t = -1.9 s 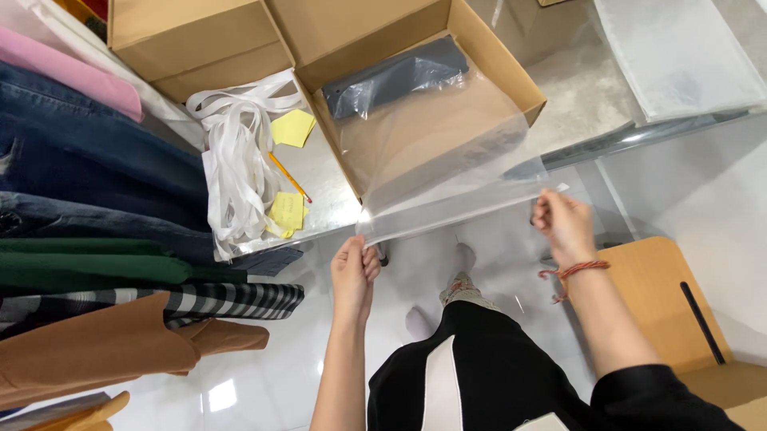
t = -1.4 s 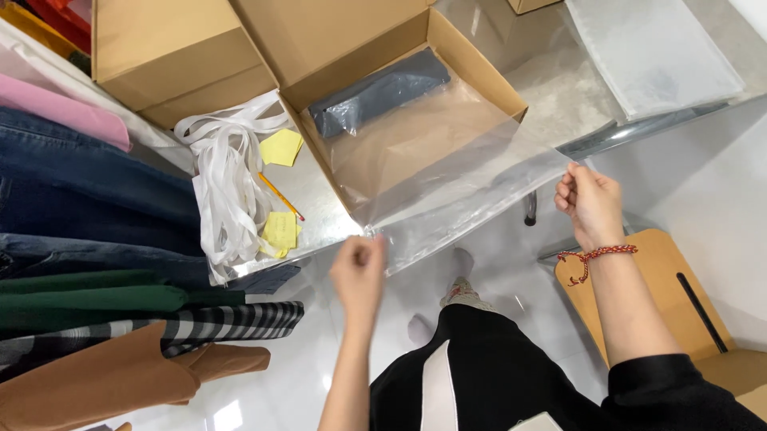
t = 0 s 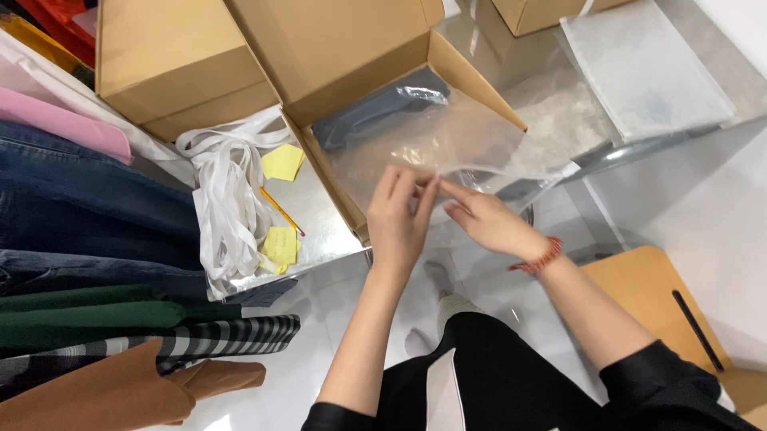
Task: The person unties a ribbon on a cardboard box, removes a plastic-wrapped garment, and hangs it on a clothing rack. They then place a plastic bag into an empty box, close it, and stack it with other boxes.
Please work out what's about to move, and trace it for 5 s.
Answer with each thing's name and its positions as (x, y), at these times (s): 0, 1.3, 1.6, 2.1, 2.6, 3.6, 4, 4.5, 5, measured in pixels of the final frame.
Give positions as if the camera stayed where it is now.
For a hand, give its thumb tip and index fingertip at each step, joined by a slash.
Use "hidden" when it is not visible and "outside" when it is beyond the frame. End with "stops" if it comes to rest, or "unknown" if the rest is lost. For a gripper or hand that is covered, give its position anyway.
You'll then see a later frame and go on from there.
clear plastic zip bag: (437, 150) (435, 99) (447, 86) (447, 75) (368, 118) (416, 136) (343, 212) stops
black printed shirt: (381, 110) (378, 88) (381, 76) (381, 78) (423, 103) (631, 129) (428, 181) (344, 326) (348, 372)
left hand: (437, 181)/(429, 184) (311, 134)/(313, 122) (319, 118)/(310, 136) (283, 124)/(299, 124) (210, 167)/(221, 151) (285, 182)/(276, 181) (304, 206)/(292, 193) (272, 376)/(147, 347) (327, 410)/(274, 402)
right hand: (446, 204)/(432, 180) (368, 89)/(381, 106) (382, 77)/(378, 87) (376, 88)/(382, 102) (422, 115)/(425, 93) (613, 155)/(645, 120) (454, 190)/(438, 177) (336, 275)/(339, 297) (299, 328)/(331, 359)

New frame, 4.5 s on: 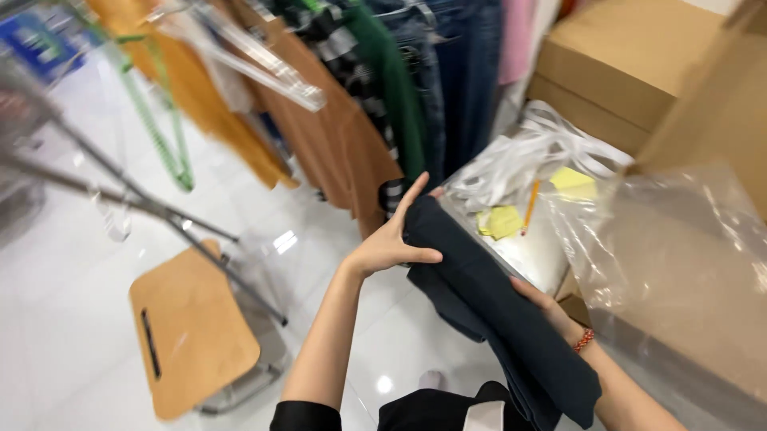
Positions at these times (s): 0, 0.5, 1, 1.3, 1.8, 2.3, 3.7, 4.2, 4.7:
black printed shirt: (497, 305) (486, 319) (451, 265) (382, 272) (368, 266) (337, 238) (319, 286) (324, 281) (357, 270)
left hand: (445, 266)/(426, 174) (446, 319)/(438, 275) (421, 251)/(414, 239) (397, 248)/(390, 235) (330, 249)/(319, 232) (328, 273)/(312, 237) (318, 258)/(318, 257) (230, 232)/(276, 229) (295, 258)/(283, 237)
right hand: (510, 279)/(488, 290) (471, 269)/(458, 306) (493, 205)/(468, 206) (424, 253)/(415, 218) (348, 219)/(372, 227) (383, 172)/(378, 165) (353, 275)/(331, 225) (360, 266)/(362, 272) (376, 201)/(355, 234)

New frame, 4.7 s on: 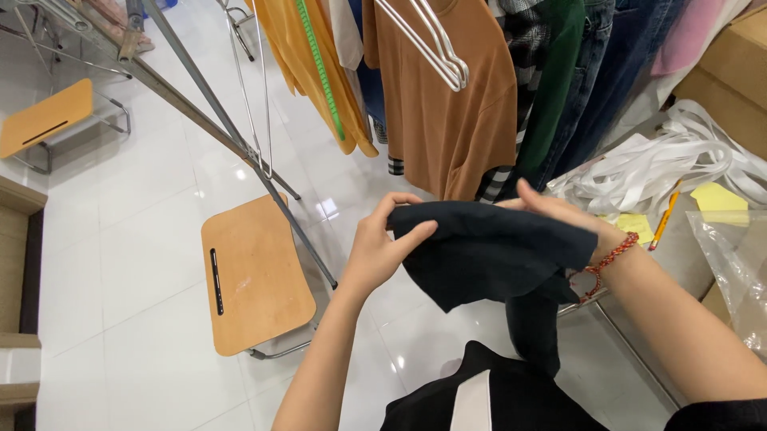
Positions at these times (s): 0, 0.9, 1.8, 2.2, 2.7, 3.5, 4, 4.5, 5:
black printed shirt: (491, 254) (475, 232) (420, 245) (394, 235) (392, 249) (436, 240) (527, 253) (526, 269) (506, 267)
silver wire hanger: hidden hidden hidden hidden (399, 14) (487, 26) (580, 138) (581, 163) (666, 169)
left hand: (435, 228)/(420, 204) (444, 234)/(445, 225) (352, 176)/(353, 175) (307, 185)/(308, 181) (373, 172)/(373, 168) (430, 174)/(431, 169) (540, 184)/(549, 180) (551, 208)/(554, 203) (532, 198)/(536, 192)
right hand: (521, 182)/(482, 214) (494, 186)/(478, 192) (478, 203)/(483, 212) (498, 199)/(491, 187) (428, 38)/(433, 31) (543, 114)/(527, 113) (599, 246)/(576, 249) (717, 154)/(642, 142) (716, 162)/(693, 190)

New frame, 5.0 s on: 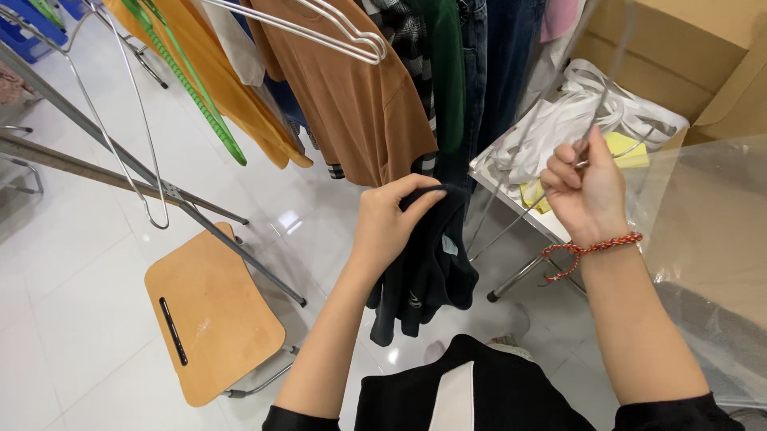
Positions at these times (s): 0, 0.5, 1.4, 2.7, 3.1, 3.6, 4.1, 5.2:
black printed shirt: (429, 266) (433, 243) (415, 266) (386, 264) (398, 271) (446, 236) (352, 111) (377, 147)
silver wire hanger: (557, 138) (580, 170) (453, 200) (379, 212) (378, 214) (377, 127) outside hidden
left hand: (439, 193)/(442, 187) (436, 188)/(440, 179) (414, 198)/(420, 190) (315, 222)/(320, 216) (299, 211)/(307, 205) (330, 159)/(327, 144) (309, 177)/(315, 165) (501, 191)/(510, 186)
right hand: (596, 123)/(582, 153) (585, 115)/(572, 144) (480, 150)/(469, 180) (381, 205)/(372, 177) (491, 250)/(496, 256) (472, 181)/(454, 179) (324, 18)/(322, 5) (533, 184)/(533, 183)

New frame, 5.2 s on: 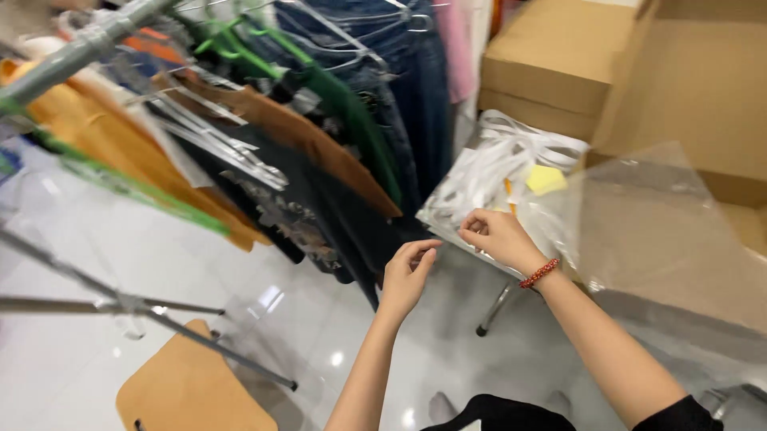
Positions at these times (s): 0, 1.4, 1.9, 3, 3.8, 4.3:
clear plastic zip bag: (653, 245) (708, 302) (720, 307) (740, 314) outside outside
left hand: (432, 250)/(440, 243) (547, 221)/(548, 218) (517, 296)/(517, 285) (605, 189)/(602, 198) (673, 236)/(675, 234) outside
right hand: (461, 235)/(463, 233) outside outside outside outside outside

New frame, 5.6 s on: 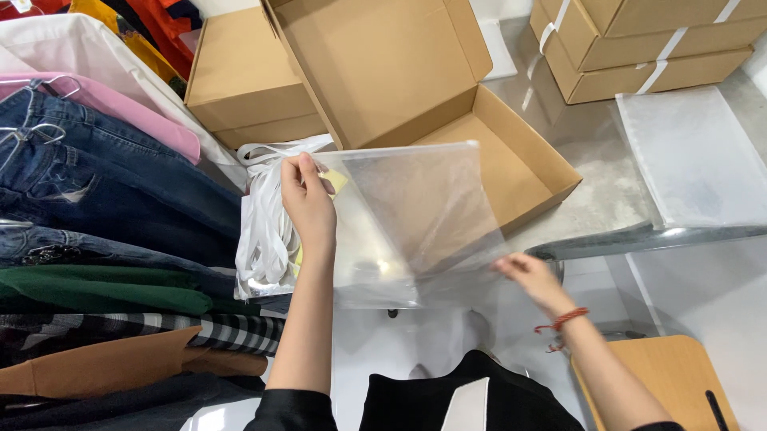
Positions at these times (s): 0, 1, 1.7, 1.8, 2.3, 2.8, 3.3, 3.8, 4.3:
clear plastic zip bag: (401, 221) (473, 238) (521, 221) (526, 229) (599, 227) outside (728, 146) (721, 144) (721, 138)
left hand: (300, 157)/(315, 168) (380, 248)/(388, 243) (410, 200)/(388, 143) (414, 192)/(394, 141) (512, 208)/(487, 155) (619, 141)/(627, 114) (600, 163)/(601, 154) (600, 170)/(602, 162) (518, 152)/(521, 140)
right hand: (494, 260)/(492, 262) (573, 220)/(562, 222) (654, 222)/(690, 152) (655, 224)/(716, 157) (693, 267)/(687, 255) outside (721, 195)/(728, 193) (719, 193)/(721, 197) (638, 157)/(635, 170)

